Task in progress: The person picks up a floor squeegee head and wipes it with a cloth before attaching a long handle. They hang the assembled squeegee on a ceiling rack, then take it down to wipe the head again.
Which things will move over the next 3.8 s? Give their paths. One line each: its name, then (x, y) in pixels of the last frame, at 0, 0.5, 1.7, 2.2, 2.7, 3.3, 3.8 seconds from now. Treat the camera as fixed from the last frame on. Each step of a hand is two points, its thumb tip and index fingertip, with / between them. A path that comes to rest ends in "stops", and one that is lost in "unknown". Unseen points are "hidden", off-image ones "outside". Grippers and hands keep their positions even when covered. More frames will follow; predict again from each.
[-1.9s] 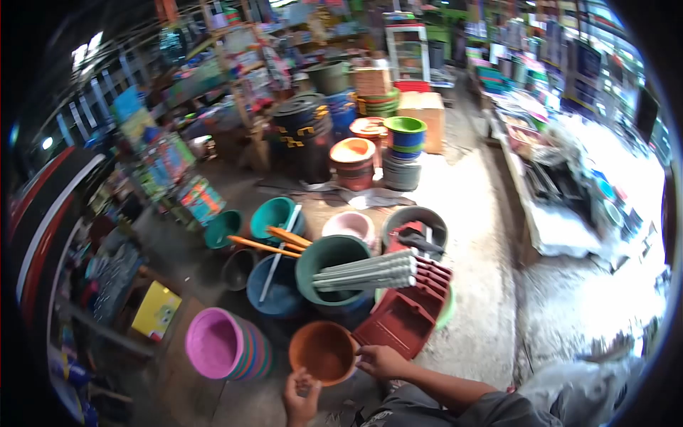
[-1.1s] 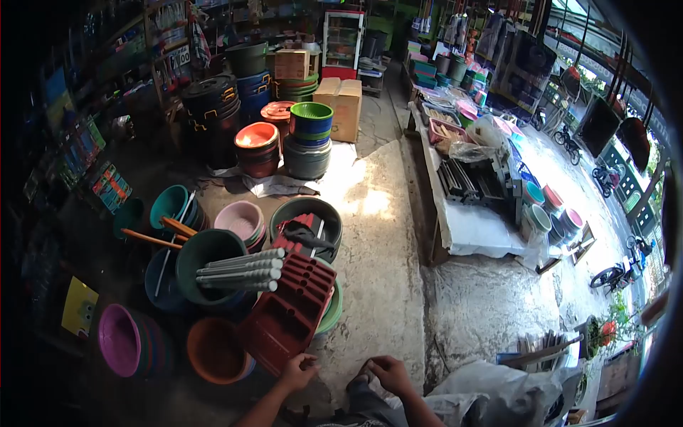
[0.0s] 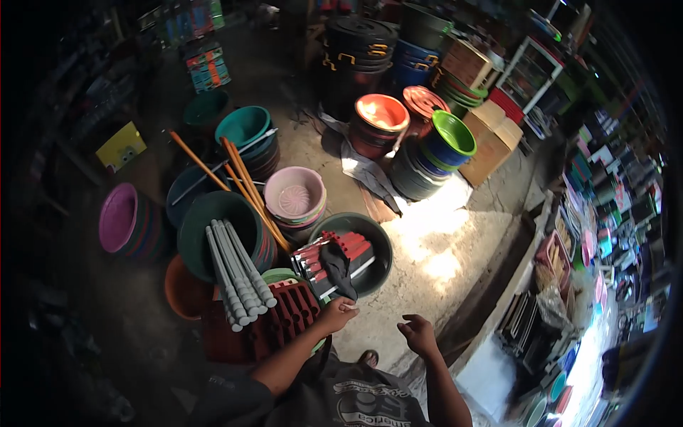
red and black floor squeegee head: (346, 271) (341, 272) (383, 261) (417, 230) (429, 228) (409, 247) (414, 218)
dark gray cloth: (336, 268) (335, 268) (387, 258) (436, 220) (441, 235) (485, 189) (456, 236)
left hand: (359, 312)/(352, 305) (326, 288)/(318, 291) (368, 280)/(359, 270) (416, 269)/(415, 245) (432, 277)/(426, 252) (405, 289)/(403, 264) (424, 259)/(424, 244)
right hand: (398, 327)/(404, 320) (342, 271)/(341, 255) (407, 270)/(409, 259) (435, 242)/(452, 221) (443, 264)/(458, 224) (492, 194)/(499, 183) (477, 228)/(469, 222)

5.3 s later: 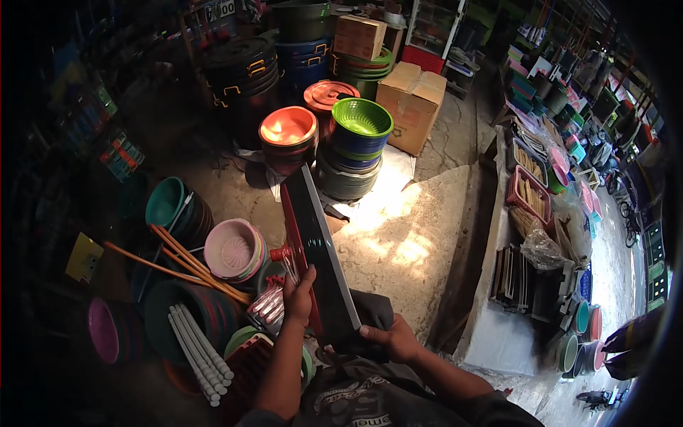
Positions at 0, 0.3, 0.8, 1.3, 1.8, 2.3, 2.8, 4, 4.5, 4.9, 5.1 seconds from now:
red and black floor squeegee head: (318, 256) (301, 261) (314, 243) (303, 280) (240, 293) (228, 340) (292, 306) (264, 267) (277, 267) stops
dark gray cloth: (369, 320) (404, 339) (342, 279) (389, 253) (352, 287) (325, 296) (333, 304) stops
left hand: (308, 269)/(307, 262) (302, 279)/(295, 267) (295, 283)/(316, 280) (301, 303)/(298, 289) (260, 331)/(245, 319) (252, 362)/(242, 361) (305, 320)/(303, 327) (284, 271)/(285, 276) (287, 260)/(294, 268) (295, 255)/(301, 263) (289, 257)/(298, 264)
right hand: (360, 334)/(355, 320) (392, 356)/(383, 332) (329, 335)/(336, 316) (379, 258)/(376, 251) (327, 294)/(326, 290) (311, 292)/(315, 286) (317, 258)/(319, 256) (215, 259)/(213, 258) (210, 284)/(207, 285) (208, 284)/(209, 284) (202, 284)/(202, 288)

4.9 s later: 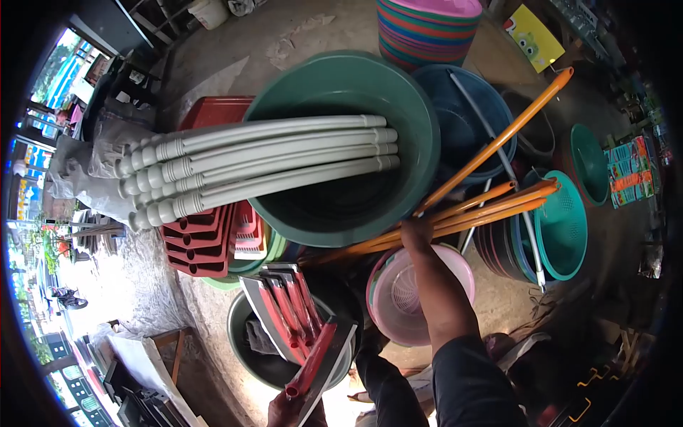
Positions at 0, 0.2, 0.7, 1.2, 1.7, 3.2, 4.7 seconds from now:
red and black floor squeegee head: (320, 365) (315, 363) (282, 374) (248, 383) (200, 384) (163, 389) (188, 421)
long orange handle: (438, 224) (439, 224) (463, 225) (492, 209) hidden outside hidden
left hand: (304, 399)/(295, 390) (304, 398)/(292, 392) (269, 405)/(261, 394) (238, 413)/(235, 408) (200, 415)/(200, 399) (168, 403)/(163, 384) (185, 421)/(177, 403)
right hand: (406, 223)/(408, 223) (409, 219)/(406, 213) (429, 233)/(424, 226) (495, 227)/(501, 204) unknown

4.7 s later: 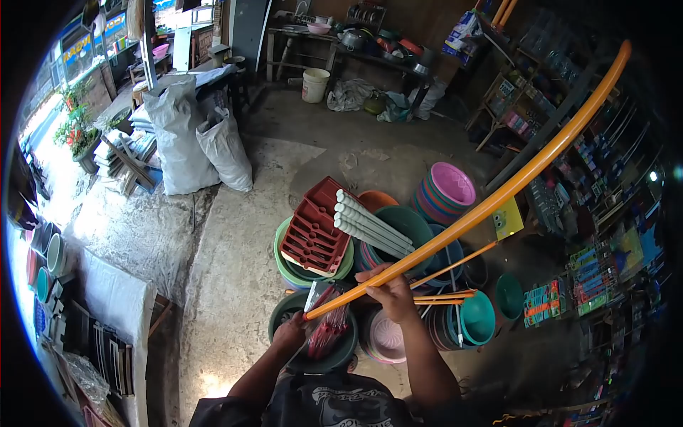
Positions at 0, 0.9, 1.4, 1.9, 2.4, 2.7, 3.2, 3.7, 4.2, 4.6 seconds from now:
red and black floor squeegee head: (303, 329) (329, 321) (339, 320) (347, 318) (349, 323) (354, 326) (354, 333) (338, 338) (307, 350) (302, 348)
long orange handle: (493, 203) (515, 179) (485, 168) (492, 179) (516, 189) (495, 183) (496, 183) (491, 183) (511, 173) (454, 138)
left hand: (304, 328)/(304, 315) (335, 312)/(325, 303) (338, 313)/(336, 306) (346, 317)/(341, 306) (350, 320)/(343, 310) (355, 322)/(349, 312) (351, 329)/(346, 320) (334, 331)/(328, 324) (315, 348)/(315, 338) (306, 343)/(302, 337)
right hand: (369, 289)/(375, 272) (384, 270)/(398, 252) (388, 268)/(398, 249) (395, 278)/(400, 264) (407, 281)/(413, 267) (396, 277)/(409, 263) (389, 283)/(399, 267) (377, 296)/(384, 280) (365, 305)/(368, 306) (325, 276)/(336, 291)

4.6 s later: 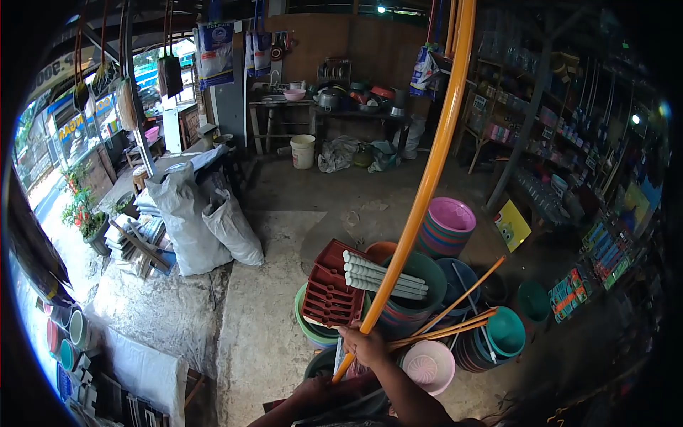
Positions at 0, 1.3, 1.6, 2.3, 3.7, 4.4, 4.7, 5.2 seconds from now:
red and black floor squeegee head: (336, 395) (292, 408) (280, 404) (271, 412) (317, 368) (278, 391) (262, 399) (249, 418)
dark gray cloth: hidden hidden (321, 374) (308, 379) (403, 341) (397, 339) (444, 311) (420, 320)
long orange handle: (429, 184) (290, 267) (275, 272) (281, 276) (505, 256) (468, 285) (452, 298) (416, 324)
left hand: (339, 389)/(334, 385) (294, 384)/(292, 393) (277, 390)/(277, 396) (270, 399)/(269, 408) (369, 377)/(358, 369) (349, 382)/(337, 377) (330, 388)/(321, 384) (353, 382)/(343, 377)
right hand: (342, 329)/(354, 339) (295, 360)/(288, 349) (316, 375)/(320, 372) (316, 381)/(319, 382) (394, 349)/(394, 346) (390, 339)/(391, 340) (438, 314)/(439, 308) (407, 327)/(406, 322)

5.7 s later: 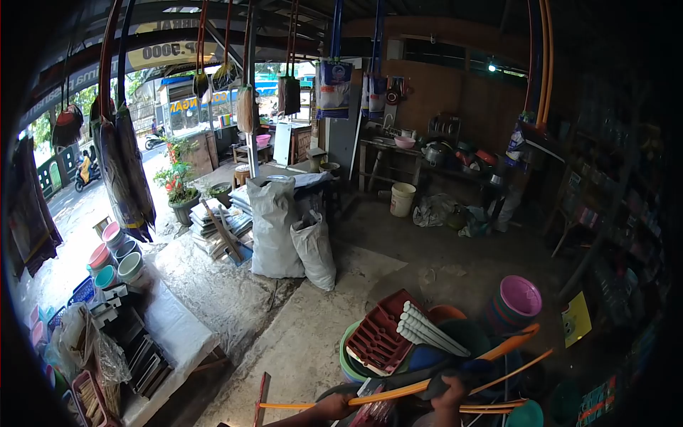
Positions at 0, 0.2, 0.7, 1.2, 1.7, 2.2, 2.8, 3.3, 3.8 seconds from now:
red and black floor squeegee head: (261, 401) (248, 400) (242, 394) (249, 386) (272, 378) (287, 376) hidden hidden hidden
dark gray cloth: (448, 377) (442, 378) (473, 363) (539, 358) (381, 403) (344, 396) hidden hidden hidden
long orange handle: (416, 388) (409, 387) (398, 388) (379, 391) (374, 322) (425, 293) (457, 215) hidden hidden
left hand: (363, 408)/(362, 402) (362, 405)/(357, 401) (345, 403)/(338, 400) (326, 400)/(322, 398) (314, 365)/(306, 369) (352, 354)/(345, 358) (455, 330)/(445, 343) unknown
right hand: (439, 381)/(441, 375) (445, 374)/(448, 369) (475, 360)/(476, 353) (550, 365)/(558, 349) (382, 402)/(395, 402) (321, 411)/(333, 401) (338, 399)/(353, 389) unknown

